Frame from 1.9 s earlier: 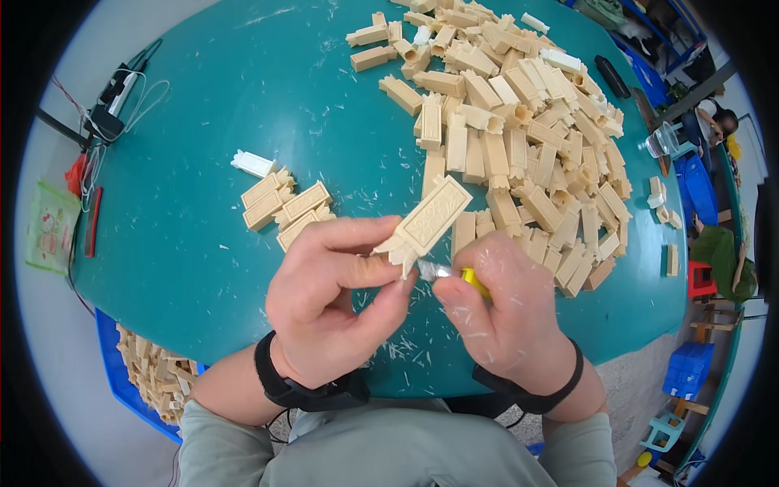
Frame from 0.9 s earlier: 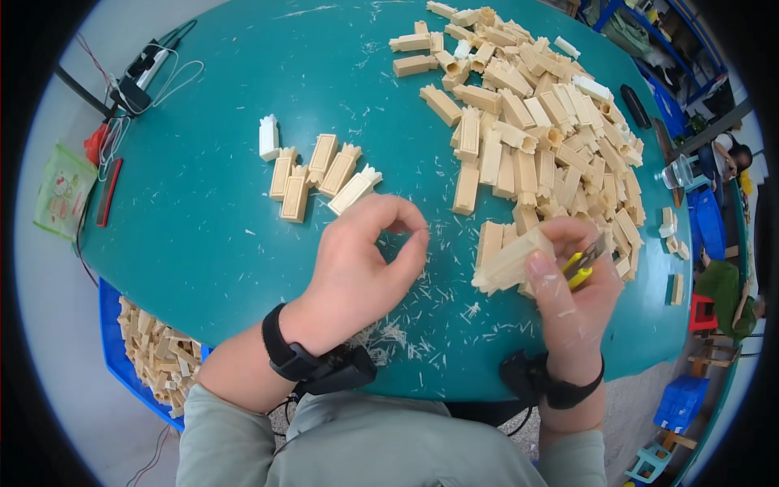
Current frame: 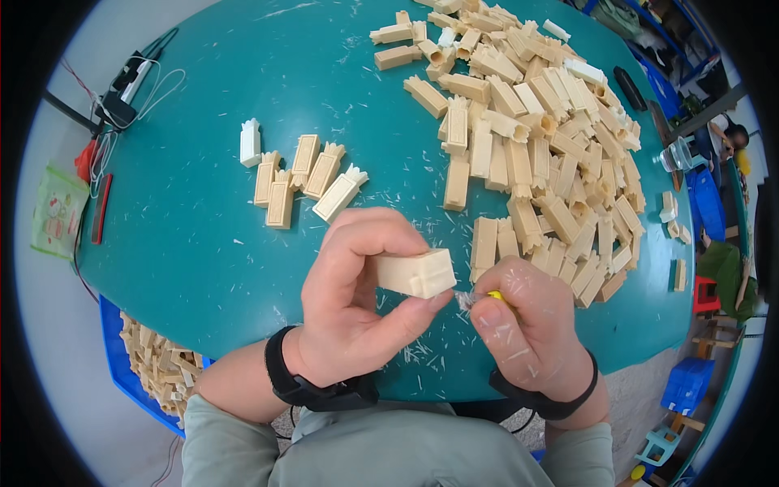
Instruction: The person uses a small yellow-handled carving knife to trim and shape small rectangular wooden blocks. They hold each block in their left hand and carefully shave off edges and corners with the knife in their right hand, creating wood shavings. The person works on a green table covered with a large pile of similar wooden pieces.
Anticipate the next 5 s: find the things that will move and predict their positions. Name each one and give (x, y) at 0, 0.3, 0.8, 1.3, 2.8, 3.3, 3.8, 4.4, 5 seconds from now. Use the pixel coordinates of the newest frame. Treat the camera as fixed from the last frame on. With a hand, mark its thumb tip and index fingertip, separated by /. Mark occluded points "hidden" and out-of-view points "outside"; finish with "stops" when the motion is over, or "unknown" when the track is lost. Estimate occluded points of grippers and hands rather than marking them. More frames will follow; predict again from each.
yellow-handled carving knife: (493, 298) (490, 297) (494, 299) (505, 260) (489, 278) (494, 287) (506, 239) (505, 230) (502, 206)
cream carved block: (411, 273) (409, 276) (414, 287) (452, 293) (425, 271) (428, 281) (424, 271) (365, 195) (323, 156)
left hand: (434, 302)/(421, 246) (434, 301)/(409, 252) (434, 312)/(418, 264) (461, 327)/(463, 270) (440, 302)/(437, 248) (428, 285)/(430, 266) (438, 293)/(430, 247) (384, 201)/(367, 163) (361, 195)/(322, 135)
right hand: (463, 312)/(482, 301) (456, 310)/(481, 301) (451, 312)/(484, 299) (490, 268)/(505, 275) (484, 289)/(497, 292) (463, 295)/(488, 295) (504, 243)/(514, 266) (514, 237)/(511, 263) (516, 216)/(507, 237)

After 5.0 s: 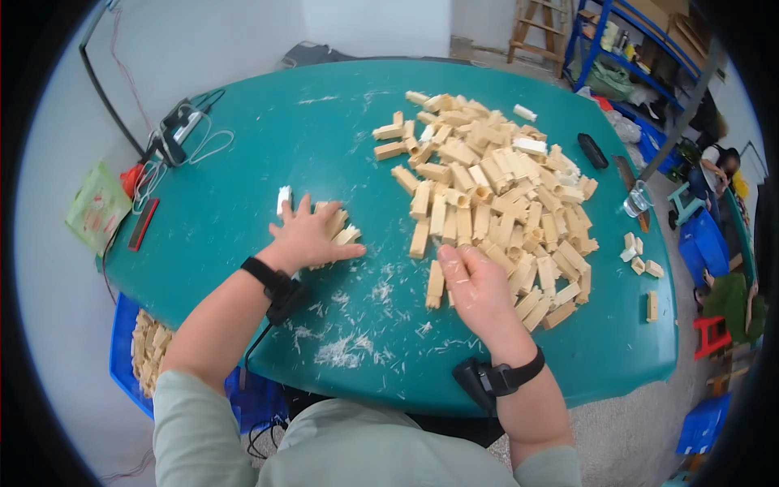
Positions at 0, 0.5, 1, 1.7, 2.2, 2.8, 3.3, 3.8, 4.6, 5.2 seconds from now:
yellow-handled carving knife: (441, 248) (444, 265) (440, 263) (436, 263) (436, 263) (435, 264) (437, 266) hidden hidden hidden
handful of beige and white blocks: (319, 223) (305, 224) (295, 223) (293, 222) (292, 224) (295, 223) (295, 226) (311, 224) (150, 329) hidden
left hand: (358, 250)/(335, 207) (315, 246)/(309, 211) (306, 239)/(300, 200) (297, 238)/(297, 202) (296, 239)/(295, 204) (296, 240)/(296, 205) (298, 241)/(298, 206) (328, 247)/(320, 213) (166, 344)/(159, 327) (358, 316)/(373, 270)
right hand: (445, 251)/(451, 273) (433, 254)/(442, 277) (426, 252)/(440, 275) (425, 251)/(436, 275) (424, 253)/(435, 275) (424, 254)/(437, 275) (426, 257)/(438, 278) (455, 253)/(455, 264) (482, 252)/(478, 257) (479, 247)/(470, 263)

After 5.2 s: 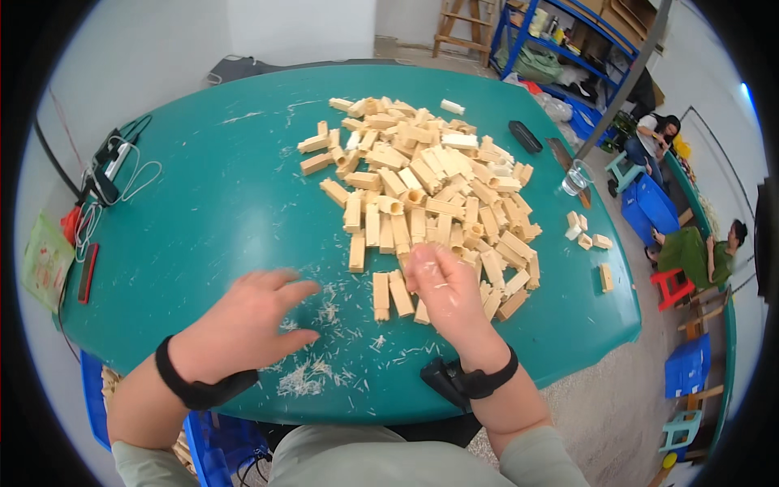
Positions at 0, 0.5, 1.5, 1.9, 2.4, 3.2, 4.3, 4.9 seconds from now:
yellow-handled carving knife: hidden (557, 281) (448, 258) (448, 250) (403, 261) (434, 260) (419, 266) (420, 271)
large pile of beige blocks: (432, 201) (438, 202) (408, 199) (407, 193) (373, 187) (394, 185) (384, 189) (377, 197)
left hand: (307, 340)/(313, 291) (452, 337)/(477, 281) (360, 351)/(400, 322) (384, 331)/(416, 317) (274, 240)/(277, 220) (293, 177)/(312, 149) (285, 200)/(293, 181) (264, 279)/(265, 256)
right hand: (418, 253)/(411, 269) (553, 251)/(550, 254) (422, 247)/(443, 238) (416, 238)/(426, 224) (370, 253)/(368, 246) (404, 252)/(399, 248) (387, 259)/(384, 253) (397, 249)/(388, 253)

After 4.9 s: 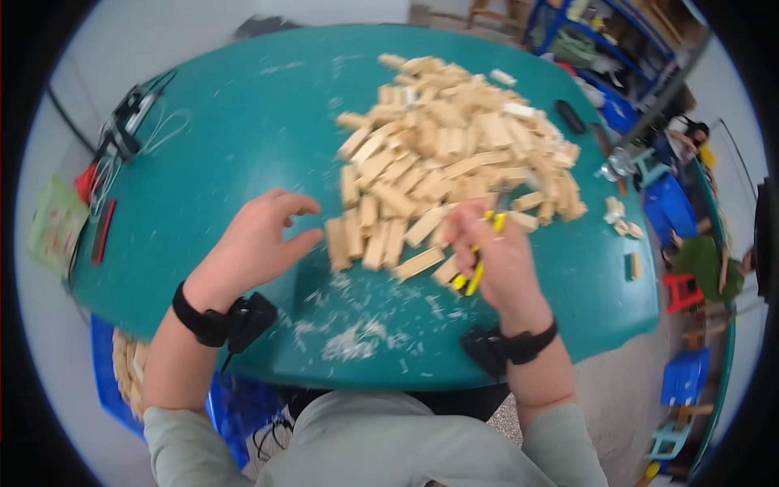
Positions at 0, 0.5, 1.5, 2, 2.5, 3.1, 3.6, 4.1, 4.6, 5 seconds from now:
yellow-handled carving knife: (488, 234) (450, 241) (441, 255) (448, 240) (409, 273) (410, 275) (408, 273) (410, 269) stops
beige carved block: (337, 243) (335, 247) (393, 263) (369, 220) (375, 213) (375, 218) (374, 219) (375, 219) (380, 222) (381, 224)
left hand: (316, 235)/(318, 212) (327, 268)/(345, 251) (370, 269)/(369, 229) (352, 256)/(346, 235) (358, 271)/(354, 246) (361, 275)/(354, 255) (363, 276)/(355, 257) (362, 274)/(356, 256) (359, 277)/(357, 257) (362, 280)/(357, 257)
right hand: (468, 210)/(456, 213) (427, 221)/(409, 231) (406, 263)/(390, 242) (438, 238)/(433, 217) (382, 284)/(400, 273) (379, 288)/(400, 275) (379, 285)/(402, 273) (380, 278)/(405, 269) stops

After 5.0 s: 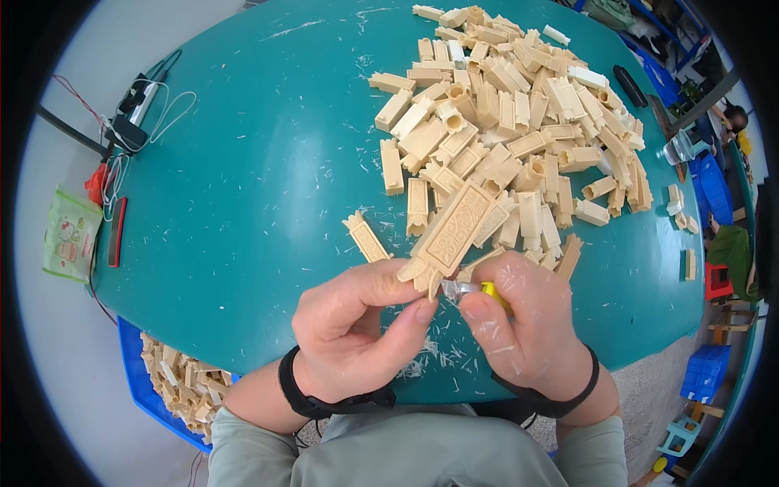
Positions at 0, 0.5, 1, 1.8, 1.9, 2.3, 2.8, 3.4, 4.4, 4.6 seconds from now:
yellow-handled carving knife: (489, 291) (489, 293) (544, 267) (487, 302) (486, 302) (486, 301) (497, 283) (494, 304) (498, 294) (503, 288)
beige carved block: (450, 236) (448, 240) (467, 243) (403, 289) (403, 291) (404, 291) (424, 308) (412, 301) (414, 307) (413, 311)
left hand: (418, 308)/(415, 282) (421, 310)/(407, 283) (425, 266)/(412, 226) (429, 310)/(392, 262) (428, 309)/(390, 265) (429, 313)/(396, 268) (448, 335)/(438, 299) (432, 328)/(417, 277) (431, 332)/(419, 284) (433, 338)/(423, 292)
right hand: (450, 307)/(477, 292) (450, 311)/(479, 294) (486, 277)/(495, 233) (450, 322)/(476, 304) (450, 322)/(477, 305) (447, 319)/(480, 305) (460, 291)/(491, 286) (456, 324)/(491, 306) (459, 314)/(495, 294) (466, 307)/(500, 292)

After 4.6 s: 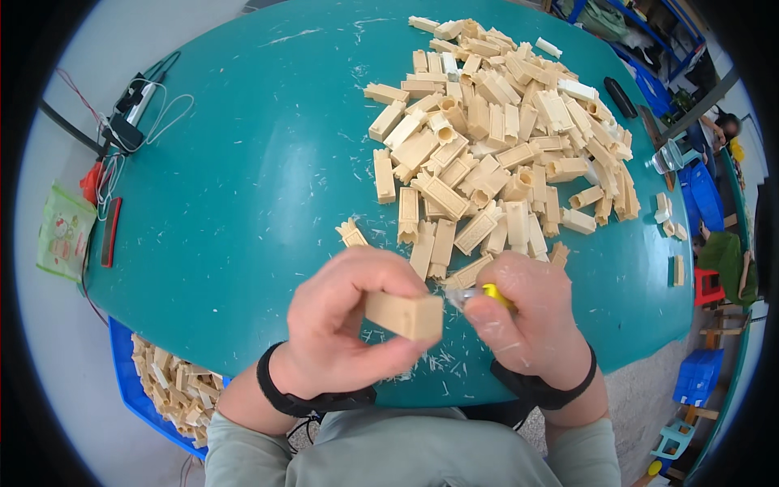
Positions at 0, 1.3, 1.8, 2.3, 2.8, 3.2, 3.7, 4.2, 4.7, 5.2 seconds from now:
yellow-handled carving knife: (491, 292) (491, 268) (490, 294) (486, 307) (492, 292) (496, 281) (482, 288) (491, 263) (469, 252) (472, 271)
beige carved block: (404, 313) (423, 344) (409, 293) (417, 300) (420, 305) (425, 293) (417, 287) (424, 302) (342, 273) (280, 248)
beige carved block: (353, 235) (353, 235) (353, 235) (353, 235) (353, 235) (353, 235) (353, 235) (353, 235) (353, 235) (407, 264)
left hand: (423, 339)/(414, 294) (435, 368)/(431, 320) (425, 321)/(415, 255) (419, 324)/(429, 272) (418, 339)/(421, 286) (423, 314)/(432, 250) (421, 301)/(416, 280) (416, 309)/(423, 286) (322, 260)/(337, 229) (400, 292)/(407, 251)
right hand: (455, 310)/(488, 296) (460, 277)/(490, 280) (459, 316)/(480, 303) (451, 333)/(481, 312) (456, 312)/(488, 293) (475, 293)/(487, 293) (455, 298)/(477, 303) (466, 264)/(488, 278) (472, 257)/(490, 277) (471, 281)/(478, 285)

